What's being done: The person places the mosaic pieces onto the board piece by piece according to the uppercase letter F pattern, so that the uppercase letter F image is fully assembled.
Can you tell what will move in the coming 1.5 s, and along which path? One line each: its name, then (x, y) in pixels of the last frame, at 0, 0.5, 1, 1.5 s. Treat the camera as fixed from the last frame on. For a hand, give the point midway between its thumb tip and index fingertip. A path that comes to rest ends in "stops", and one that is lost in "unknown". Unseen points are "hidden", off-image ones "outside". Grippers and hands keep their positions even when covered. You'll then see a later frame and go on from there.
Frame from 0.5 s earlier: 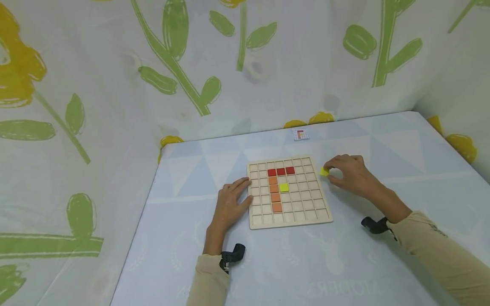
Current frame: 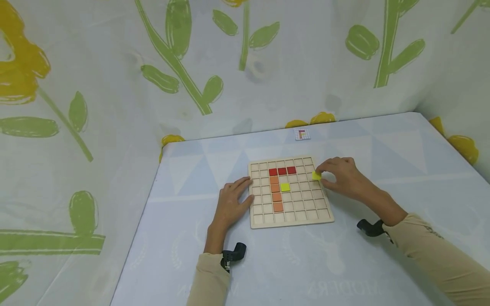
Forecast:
yellow square mosaic tile: (316, 177) (310, 181) (305, 182) (300, 185)
right hand: (319, 178) (311, 182) (307, 185) (302, 187)

